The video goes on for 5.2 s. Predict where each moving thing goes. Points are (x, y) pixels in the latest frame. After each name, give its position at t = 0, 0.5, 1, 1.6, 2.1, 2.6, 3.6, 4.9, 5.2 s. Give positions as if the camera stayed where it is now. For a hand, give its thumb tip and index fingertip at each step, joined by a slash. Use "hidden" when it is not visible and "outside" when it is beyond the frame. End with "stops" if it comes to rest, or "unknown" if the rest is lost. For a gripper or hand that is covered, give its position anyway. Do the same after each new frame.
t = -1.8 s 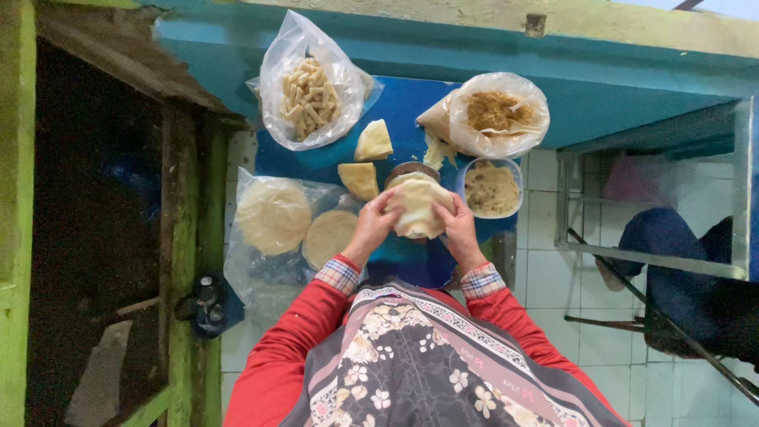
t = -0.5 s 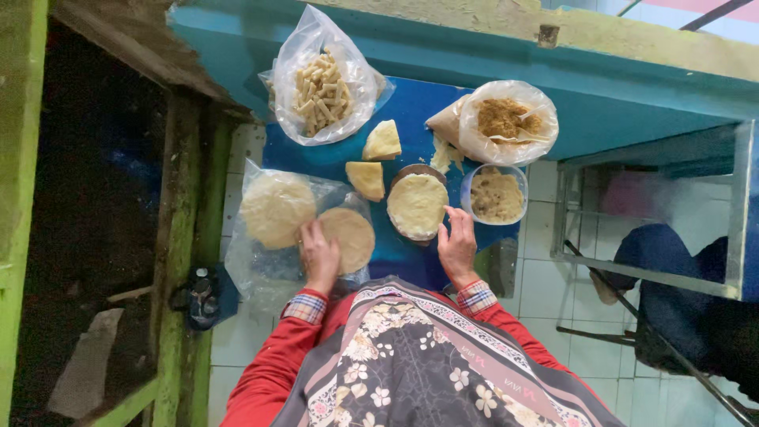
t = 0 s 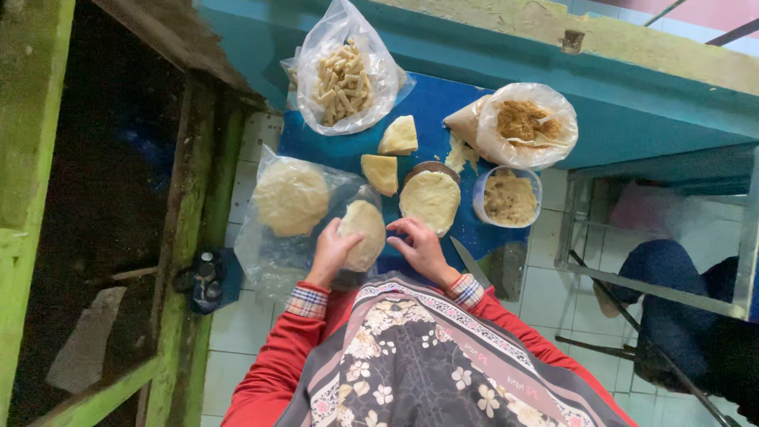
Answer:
stack of round pastry wrappers: (362, 234) (393, 219) (392, 222) (390, 222) (389, 222) (389, 222) (384, 229) (365, 232) (373, 231)
thin round pastry wrapper: hidden hidden hidden hidden hidden hidden (407, 223) (428, 203) (432, 197)
left hand: (364, 231)/(350, 221) (389, 227)/(388, 226) (382, 225)/(385, 227) (392, 229)/(386, 228) (388, 225)/(381, 231) (384, 223)/(382, 226) (374, 231)/(372, 225) (359, 235)/(356, 231) (368, 234)/(367, 229)
right hand: (390, 241)/(390, 228) (397, 236)/(398, 227) (401, 232)/(398, 229) (401, 225)/(397, 224) (400, 226)/(400, 220) (403, 216)/(399, 216) (421, 199)/(423, 200) (448, 182)/(453, 164) (407, 211)/(414, 209)

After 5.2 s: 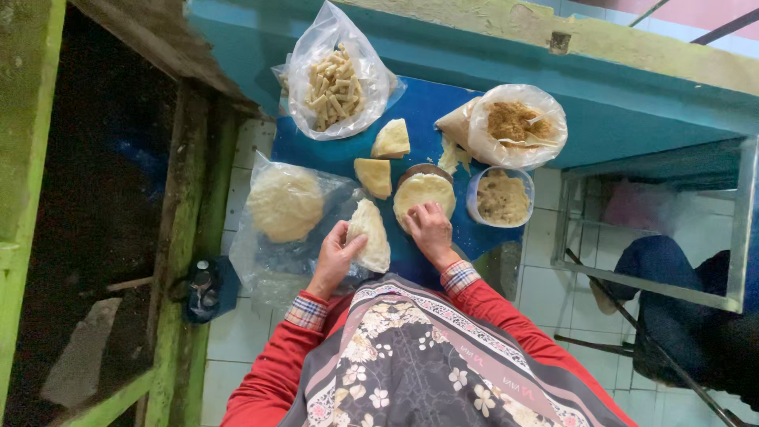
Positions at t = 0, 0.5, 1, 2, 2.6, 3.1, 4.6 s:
stack of round pastry wrappers: (369, 235) (384, 232) (382, 229) (389, 238) (365, 222) (354, 229) (381, 228)
thin round pastry wrapper: hidden hidden hidden hidden (407, 211) (422, 205) (424, 203)
left hand: (364, 238)/(363, 233) (378, 224)/(380, 227) (383, 230)/(380, 229) (380, 244)/(381, 240) (351, 237)/(349, 232) (344, 242)/(342, 239) (373, 231)/(379, 232)
right hand: (402, 214)/(409, 212) (388, 230)/(392, 220) (392, 233)/(392, 230) (390, 216)/(391, 211) (418, 190)/(422, 190) (435, 185)/(443, 182) (386, 242)/(390, 234)

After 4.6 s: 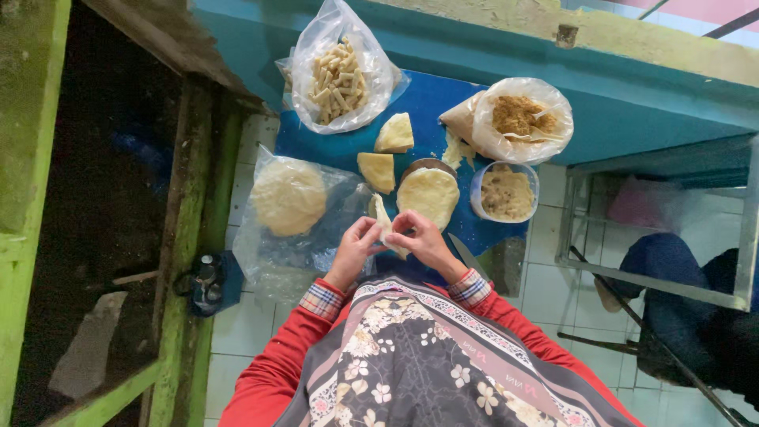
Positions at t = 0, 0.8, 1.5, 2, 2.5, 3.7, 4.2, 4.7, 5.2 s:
left hand: (376, 226)/(382, 227) (386, 233)/(387, 234) (360, 212)/(366, 212) (370, 227)/(367, 218) (377, 241)/(372, 227) (375, 237)/(373, 226) (379, 240)/(377, 225) (374, 230)/(372, 228) (378, 236)/(378, 235)
right hand: (389, 237)/(393, 230) (397, 230)/(397, 226) (409, 251)/(402, 237) (382, 255)/(386, 247) (386, 235)/(386, 230) (384, 230)/(386, 225) (385, 227)/(387, 221) (384, 229)/(383, 226) (389, 225)/(392, 223)

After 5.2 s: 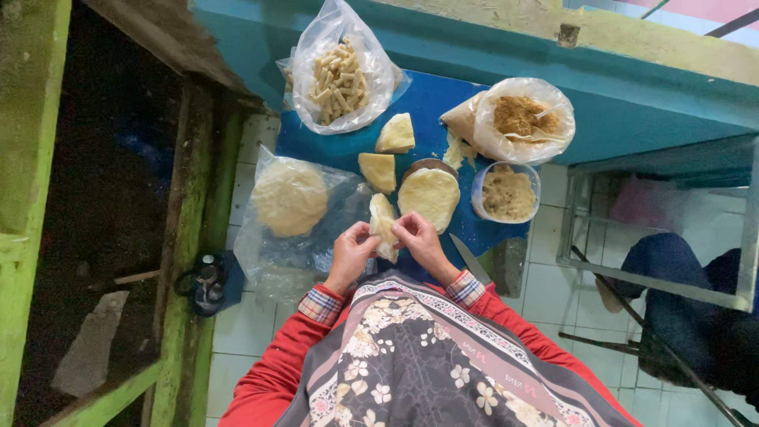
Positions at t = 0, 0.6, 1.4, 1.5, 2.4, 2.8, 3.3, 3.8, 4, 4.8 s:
left hand: (379, 236)/(379, 235) (385, 239)/(380, 239) (384, 232)/(372, 230) (377, 228)/(370, 228) (377, 226)/(372, 228) (386, 235)/(382, 232) (383, 227)/(381, 216) (379, 232)/(383, 224) (374, 226)/(375, 220) (382, 216)/(382, 205)
right hand: (390, 225)/(393, 223) (382, 240)/(391, 223) (389, 230)/(388, 226) (390, 227)/(389, 226) (387, 226)/(387, 218) (388, 224)/(395, 213) (400, 217)/(398, 212) (396, 217)/(402, 207) (416, 198)/(415, 196) (409, 200)/(413, 196)

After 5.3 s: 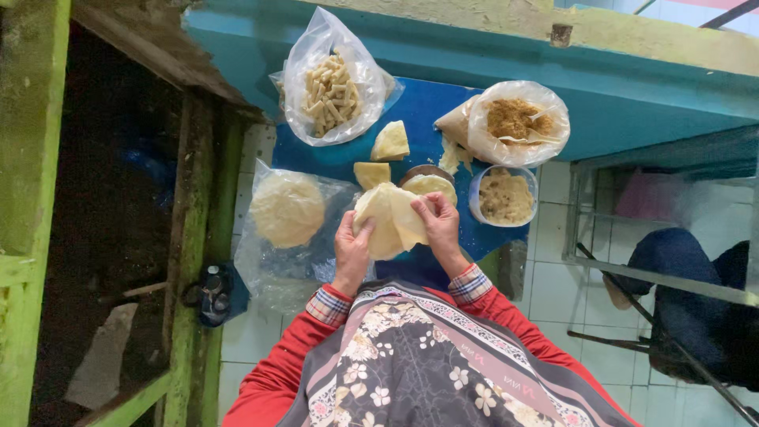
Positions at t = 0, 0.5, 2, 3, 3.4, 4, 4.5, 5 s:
stack of round pastry wrappers: (383, 222) (368, 223) (342, 224) (353, 222) (379, 224) (398, 216) (388, 219) (390, 221)
thin round pastry wrapper: (406, 216) (419, 212) (415, 206) (421, 200) stops
left hand: (372, 219)/(372, 211) (356, 221)/(356, 214) (326, 222)/(321, 209) (335, 220)/(331, 207) (361, 217)/(361, 206) (394, 237)/(396, 216) (388, 232)/(390, 227) (390, 229)/(387, 231)
right hand: (413, 200)/(418, 198) (432, 189)/(438, 191) (442, 184)/(443, 179) (444, 213)/(454, 199) (428, 218)/(439, 202) (417, 208)/(426, 193) (399, 234)/(400, 227) (402, 227)/(399, 224)

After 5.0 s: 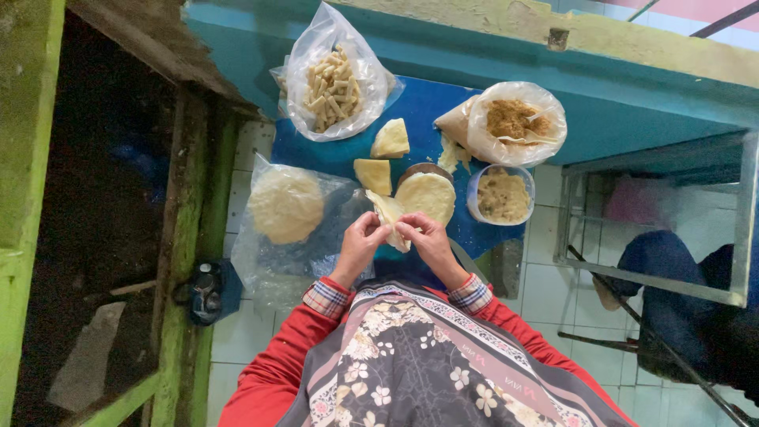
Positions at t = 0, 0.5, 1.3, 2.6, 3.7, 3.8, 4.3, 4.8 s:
stack of round pastry wrappers: (388, 219) (391, 218) (396, 223) (347, 233) stops
thin round pastry wrapper: hidden hidden (405, 220) (418, 216) (410, 226) (413, 226) (427, 204) (412, 223)
left hand: (388, 227)/(384, 230) (389, 225)/(386, 228) (386, 231)/(388, 225) (323, 239)/(318, 241) (394, 221)/(400, 210) (393, 219)/(397, 205) (431, 249)/(421, 209) (400, 225)/(414, 226)
right hand: (399, 226)/(396, 222) (402, 227)/(400, 221) (419, 207)/(412, 208) (435, 196)/(432, 194) (439, 215)/(433, 215) (439, 213)/(434, 211) (436, 204)/(437, 199) (416, 237)/(420, 230)

